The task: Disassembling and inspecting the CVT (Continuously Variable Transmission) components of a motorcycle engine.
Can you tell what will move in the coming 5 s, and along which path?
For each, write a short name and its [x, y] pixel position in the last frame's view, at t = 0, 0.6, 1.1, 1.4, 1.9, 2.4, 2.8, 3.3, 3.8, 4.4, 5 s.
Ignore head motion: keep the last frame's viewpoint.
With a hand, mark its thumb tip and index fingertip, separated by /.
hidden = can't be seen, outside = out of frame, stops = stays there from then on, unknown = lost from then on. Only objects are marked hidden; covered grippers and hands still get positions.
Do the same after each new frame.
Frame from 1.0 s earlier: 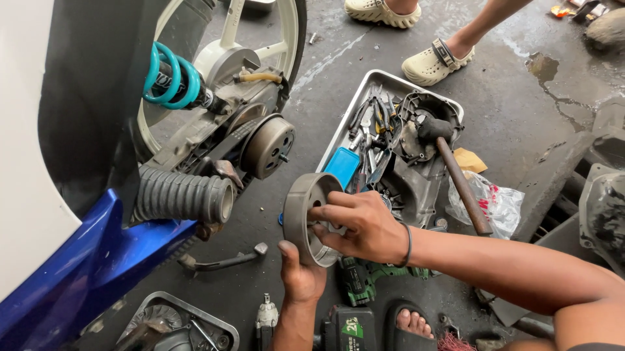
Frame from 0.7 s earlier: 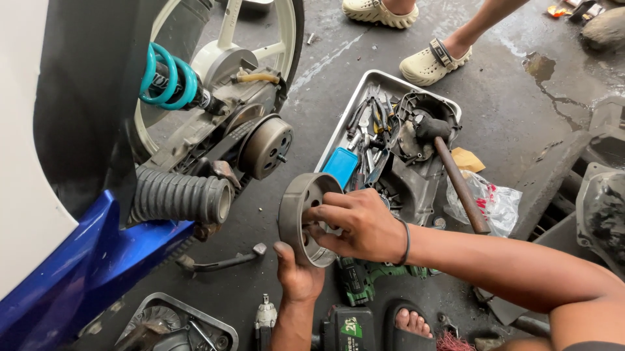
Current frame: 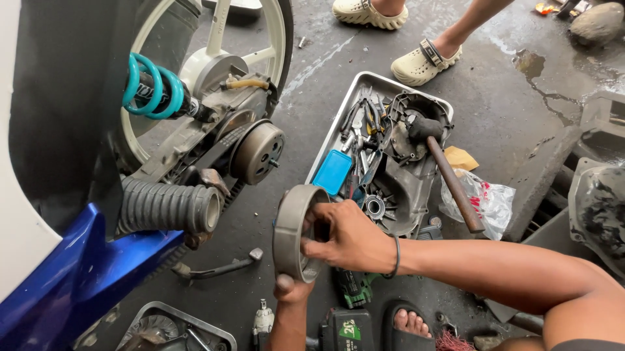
round metal clutch bell with holes: [301, 234] [294, 231] [379, 191] [391, 202] [386, 203] [383, 215] stops
left hand: [272, 265]/[314, 235] [234, 251]/[279, 211] [359, 196]/[346, 175] [332, 201]/[335, 203] [279, 193]/[291, 197] [321, 210]/[322, 218] [323, 270]/[309, 257] outside [162, 288]/[127, 285] [124, 281]/[123, 303] [138, 277]/[131, 288]
right hand: [301, 243]/[307, 233] [329, 278]/[298, 183] [387, 230]/[375, 156] [402, 229]/[379, 176] [393, 227]/[375, 180] [359, 187]/[364, 164] [326, 213]/[327, 188] [328, 270]/[307, 247] [291, 176]/[312, 126] [267, 141]/[282, 129] [266, 153]/[279, 127]

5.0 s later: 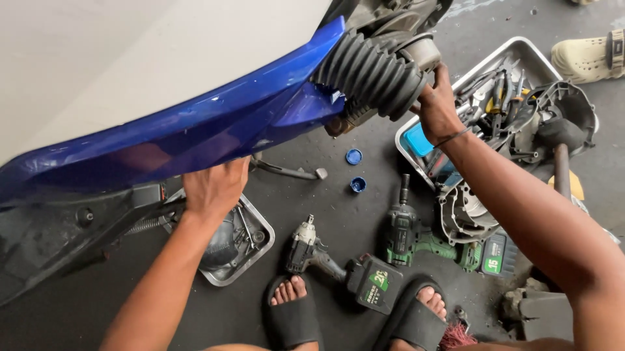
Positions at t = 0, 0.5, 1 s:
left hand: [241, 141]/[234, 147] [250, 136]/[248, 131] [256, 141]/[261, 124]
right hand: [406, 76]/[421, 55] [401, 60]/[412, 58] [407, 69]/[421, 60]

